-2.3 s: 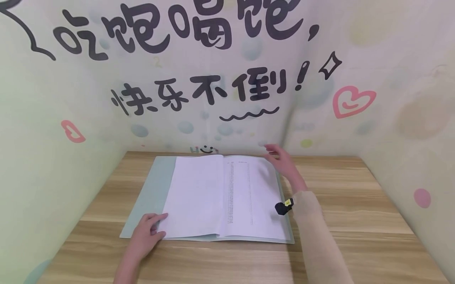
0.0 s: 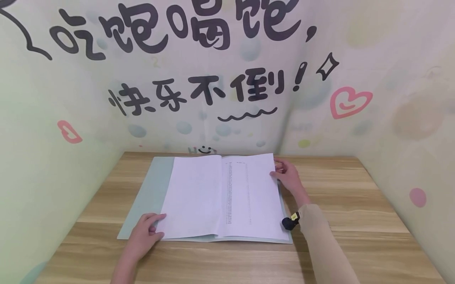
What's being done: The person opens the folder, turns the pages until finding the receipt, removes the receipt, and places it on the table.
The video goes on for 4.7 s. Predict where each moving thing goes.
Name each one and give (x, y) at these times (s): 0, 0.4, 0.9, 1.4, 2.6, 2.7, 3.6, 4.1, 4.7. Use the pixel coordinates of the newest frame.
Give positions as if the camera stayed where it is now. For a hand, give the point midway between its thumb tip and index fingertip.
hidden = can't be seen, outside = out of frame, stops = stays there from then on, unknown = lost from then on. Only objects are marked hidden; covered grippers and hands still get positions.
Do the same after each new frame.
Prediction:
white page with printed table: (251, 195) (251, 195) (251, 194) (252, 193) (248, 187) (246, 186) (217, 186) (205, 190) (192, 190)
right hand: (271, 166) (272, 167) (272, 164) (271, 160) (257, 143) (253, 141) (211, 133) (190, 142) (177, 160)

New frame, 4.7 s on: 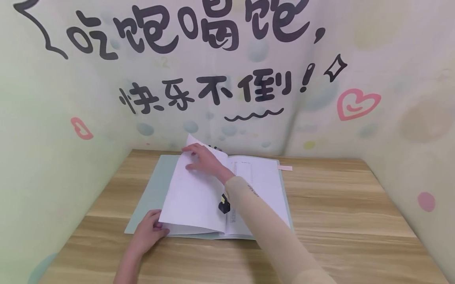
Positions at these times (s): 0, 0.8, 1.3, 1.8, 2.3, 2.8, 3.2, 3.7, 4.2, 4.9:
right hand: (184, 158) (183, 171) (183, 174) (184, 176) (185, 182) (185, 182) (190, 170) (216, 154) (238, 154) (267, 154)

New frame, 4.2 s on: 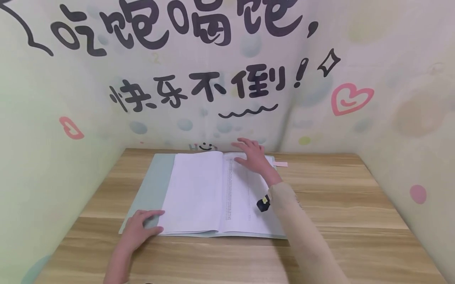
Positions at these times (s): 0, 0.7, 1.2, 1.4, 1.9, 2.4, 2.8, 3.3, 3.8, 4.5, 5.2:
white page with printed table: (251, 192) (251, 192) (251, 192) (251, 192) (251, 193) (252, 193) (252, 193) (252, 193) (253, 191) (252, 188) (242, 188)
right hand: (232, 151) (262, 151) (271, 157) (271, 160) (270, 166) (269, 166) (270, 164) (269, 161) (270, 157) (270, 153) (251, 140)

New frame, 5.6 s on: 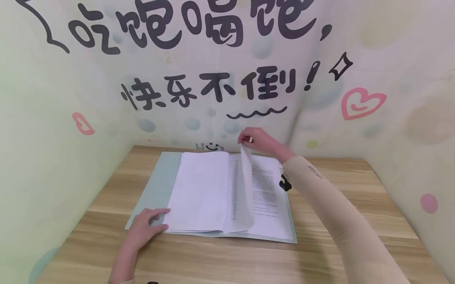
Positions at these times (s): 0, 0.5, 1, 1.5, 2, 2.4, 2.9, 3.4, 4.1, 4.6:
white page with printed table: (244, 189) (225, 188) (212, 189) (204, 189) (198, 191) stops
right hand: (240, 142) (218, 147) (205, 156) (197, 164) (190, 169) (188, 171) (188, 173) (189, 179) (190, 177) (209, 163)

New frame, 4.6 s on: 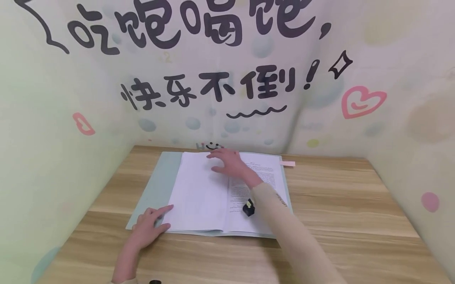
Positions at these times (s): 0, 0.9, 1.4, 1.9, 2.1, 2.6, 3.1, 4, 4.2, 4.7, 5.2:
white page with dense text: (249, 193) (249, 193) (249, 193) (249, 193) (249, 193) (258, 195) (259, 195) (260, 194) (259, 195) (258, 194) (260, 192)
right hand: (209, 163) (266, 150) (279, 156) (278, 165) (277, 168) (277, 170) (275, 168) (277, 162) (277, 161) (275, 152) (270, 151)

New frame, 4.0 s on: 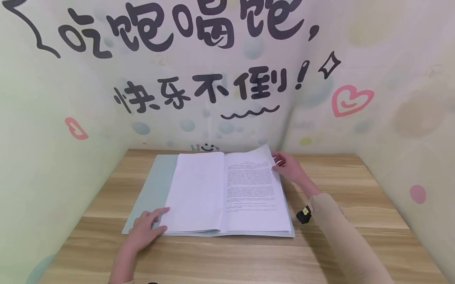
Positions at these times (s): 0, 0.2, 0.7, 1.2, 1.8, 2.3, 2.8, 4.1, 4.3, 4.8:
white page with dense text: (254, 190) (254, 189) (254, 187) (254, 185) (246, 183) (225, 182) (209, 187) (194, 191) stops
right hand: (271, 161) (272, 160) (269, 151) (265, 150) (247, 137) (223, 134) (200, 138) (188, 175) (189, 179) (190, 185)

